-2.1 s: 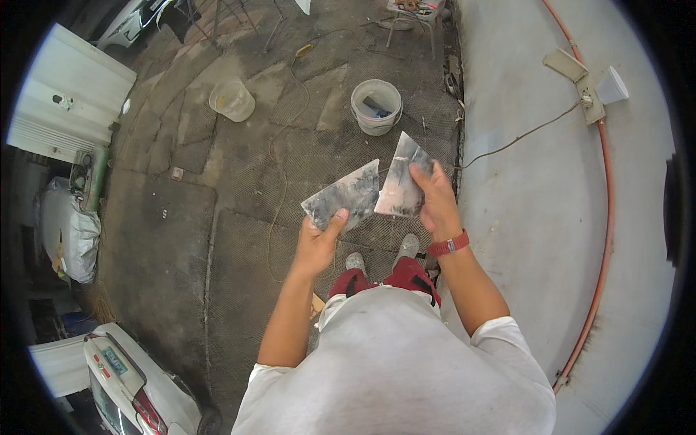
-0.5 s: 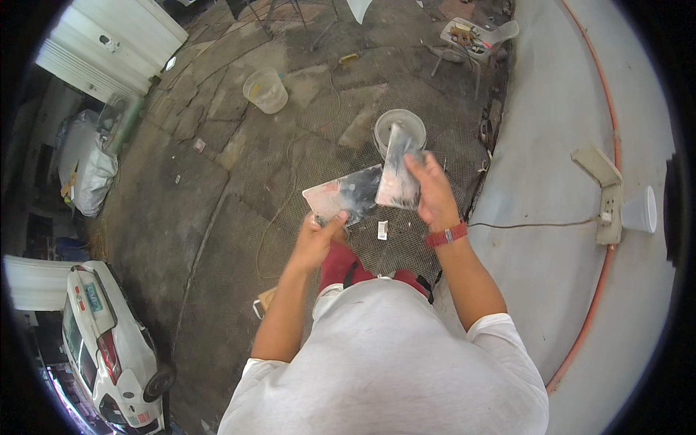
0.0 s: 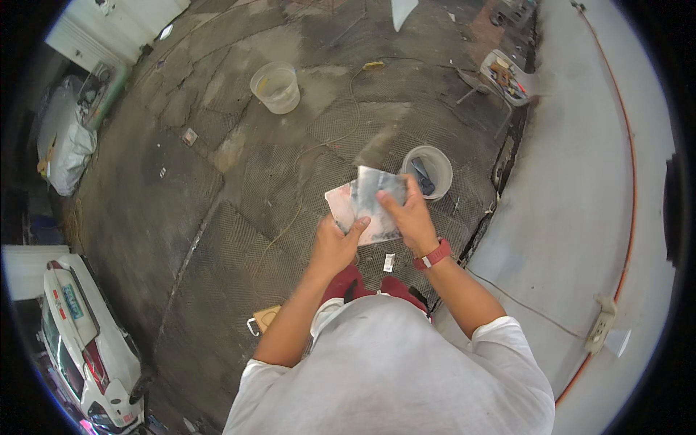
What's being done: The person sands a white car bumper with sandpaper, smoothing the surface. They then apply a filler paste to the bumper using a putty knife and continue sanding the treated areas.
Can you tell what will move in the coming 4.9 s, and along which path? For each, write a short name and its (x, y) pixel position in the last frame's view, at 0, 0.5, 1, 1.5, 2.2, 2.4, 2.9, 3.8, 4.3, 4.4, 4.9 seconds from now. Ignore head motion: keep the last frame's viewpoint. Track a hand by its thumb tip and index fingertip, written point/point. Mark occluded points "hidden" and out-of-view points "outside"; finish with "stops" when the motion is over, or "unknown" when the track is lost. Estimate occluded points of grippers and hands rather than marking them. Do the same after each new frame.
filler-stained metal spreader: (344, 206) (310, 167) (309, 84) (367, 43) (385, 12) (370, 13) (369, 5) (369, 21) stops
filler-stained metal spreader: (381, 202) (364, 96) (322, 75) (369, 26) (401, 8) (384, 32) (390, 8) (389, 24) (412, 17) (402, 19) (392, 16)
left hand: (366, 222)/(362, 217) (308, 174)/(307, 167) (315, 96)/(308, 93) (351, 33)/(349, 37) (349, 14)/(338, 8) (367, 4)/(357, 3) (377, 8)/outside (377, 28)/(374, 12) (363, 16)/(362, 18) (363, 12)/(361, 15) (374, 15)/(373, 22)
right hand: (383, 193)/(394, 182) (351, 103)/(357, 96) (343, 83)/(324, 70) (376, 33)/(377, 41) (403, 14)/(397, 20) (393, 25)/(392, 32) outside/(393, 3) (395, 15)/(395, 19) (423, 12)/(426, 15) (410, 12)/(414, 13) (392, 10)/(395, 11)

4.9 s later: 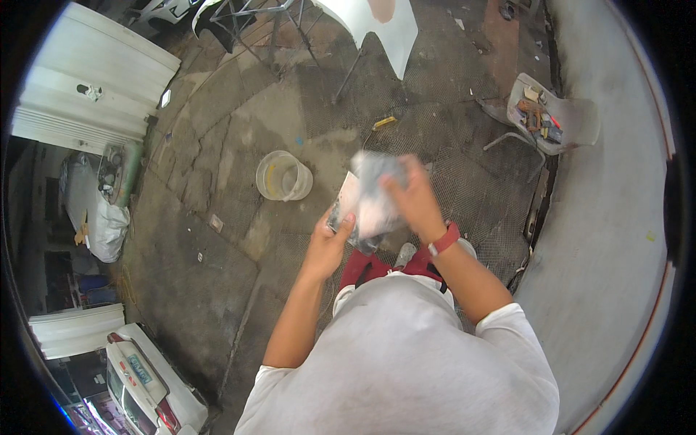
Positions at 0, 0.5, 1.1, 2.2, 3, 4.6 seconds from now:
filler-stained metal spreader: (346, 207) (335, 198) (335, 210) (339, 193) (339, 192) (412, 200)
filler-stained metal spreader: (377, 192) (355, 237) (376, 203) (353, 249) (397, 166) (427, 161)
left hand: (350, 214)/(353, 203) (342, 212)/(326, 189) (346, 213)/(352, 203) (343, 219)/(335, 189) (348, 212)/(344, 202) (405, 196)/(398, 185)
right hand: (376, 186)/(383, 171) (361, 220)/(352, 206) (388, 176)/(395, 166) (363, 225)/(357, 202) (395, 159)/(402, 151) (432, 179)/(429, 176)

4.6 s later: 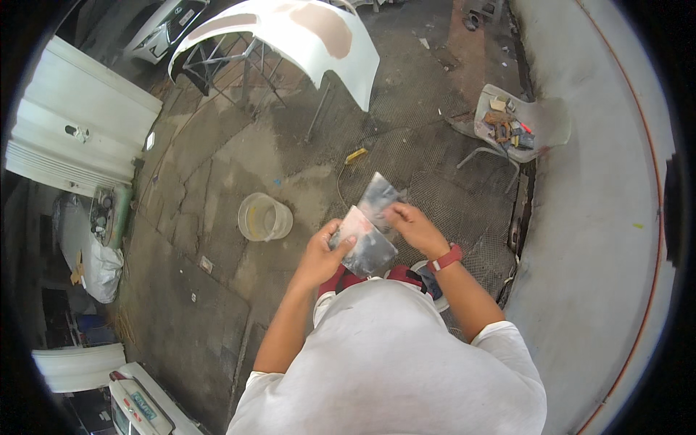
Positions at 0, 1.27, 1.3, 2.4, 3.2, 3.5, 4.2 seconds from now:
filler-stained metal spreader: (363, 241) (298, 84) (298, 84) (297, 78) (303, 81) (317, 94) (344, 133)
filler-stained metal spreader: (380, 200) (426, 84) (424, 80) (364, 26) (365, 24) (367, 13) (358, 19)
left hand: (355, 239)/(350, 228) (283, 82)/(287, 83) (284, 82)/(288, 82) (287, 70)/(285, 78) (291, 76)/(289, 83) (305, 91)/(304, 97) (331, 131)/(333, 137)
right hand: (385, 217)/(384, 213) (433, 86)/(437, 86) (430, 79)/(433, 80) (368, 26)/(370, 23) (369, 22)/(370, 20) (370, 10)/(372, 9) (362, 14)/(360, 17)

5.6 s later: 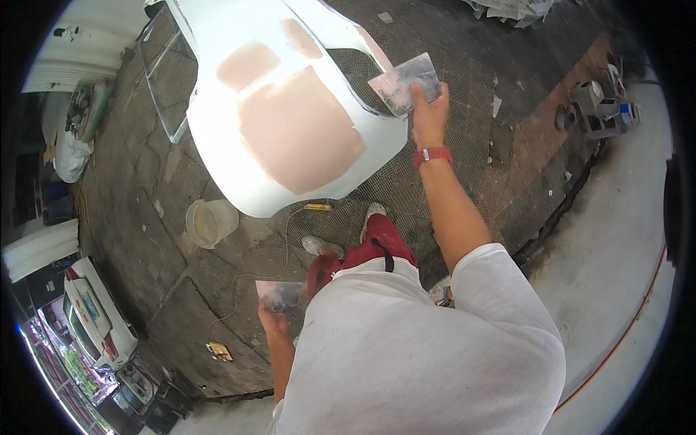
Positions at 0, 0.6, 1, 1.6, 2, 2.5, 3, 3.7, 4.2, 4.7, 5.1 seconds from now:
filler-stained metal spreader: (280, 296) (278, 295) (279, 298) (283, 292) (284, 296) (280, 297) (285, 294) (290, 289) (299, 292) (304, 291) (305, 291)
filler-stained metal spreader: (406, 84) (400, 72) (467, 44) (410, 55) (389, 39) (434, 5) (434, 110) (382, 62) (381, 58) (390, 65) (385, 64)
left hand: (264, 296)/(270, 289) (263, 295)/(269, 287) (264, 299)/(270, 291) (266, 293)/(273, 286) (269, 299)/(275, 291) (266, 299)/(272, 291) (269, 295)/(275, 288) (276, 293)/(280, 286) (287, 297)/(290, 290) (292, 297)/(296, 290) (293, 295)/(298, 288)
right hand: (415, 84)/(427, 80) (409, 74)/(420, 70) (473, 53)/(472, 48) (419, 53)/(431, 47) (398, 40)/(415, 32) (446, 7)/(441, 3) (437, 106)/(434, 110) (387, 53)/(365, 26) (380, 47)/(357, 33) (381, 48)/(367, 34) (380, 52)/(374, 42)

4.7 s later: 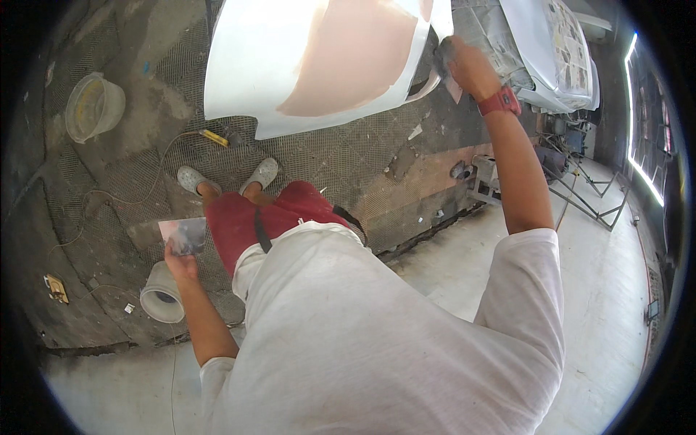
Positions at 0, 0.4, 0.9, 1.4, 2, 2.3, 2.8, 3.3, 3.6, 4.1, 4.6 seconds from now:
filler-stained metal spreader: (446, 67) (443, 64) (430, 62) (431, 65) (426, 88) (425, 92) (421, 89) (419, 89) (420, 94) (420, 110) (417, 106)
right hand: (454, 54)/(454, 37) (451, 55)/(451, 45) (434, 51)/(431, 49) (435, 54)/(437, 51) (431, 79)/(435, 73) (431, 82)/(438, 73) (425, 88)/(439, 67) (424, 89)/(436, 71) (422, 93)/(436, 77) (429, 111)/(438, 104) (421, 115)/(429, 108)

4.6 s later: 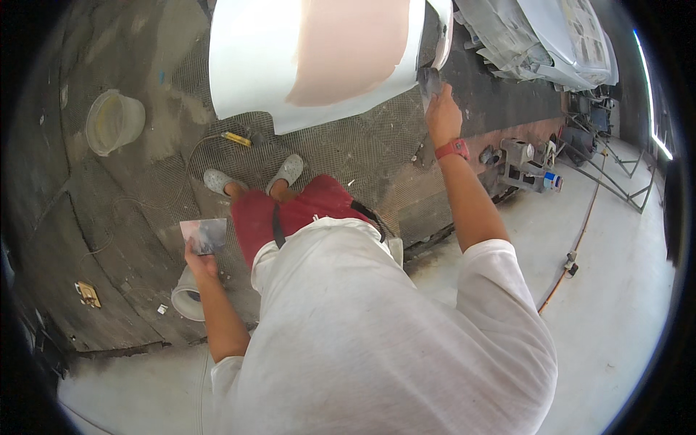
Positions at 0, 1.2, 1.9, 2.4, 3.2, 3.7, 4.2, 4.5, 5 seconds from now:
filler-stained metal spreader: (203, 235) (186, 216) (190, 224) (189, 227) (276, 176) (306, 118) (201, 185) (147, 197) (234, 212)
filler-stained metal spreader: (430, 87) (448, 78) (442, 75) (441, 78) (369, 155) (319, 176) (226, 219) (177, 183) (255, 204)
left hand: (190, 238)/(193, 230) (168, 215)/(175, 204) (173, 223)/(178, 212) (172, 226)/(177, 216) (261, 178)/(263, 156) (300, 152)/(294, 127) (188, 210)/(191, 177) (126, 209)/(124, 175) (176, 268)/(179, 257)
right hand: (435, 96)/(442, 88) (454, 96)/(456, 88) (452, 92)/(452, 84) (447, 94)/(448, 88) (379, 162)/(379, 143) (332, 197)/(329, 165) (235, 214)/(232, 212) (169, 220)/(170, 209) (249, 232)/(251, 237)

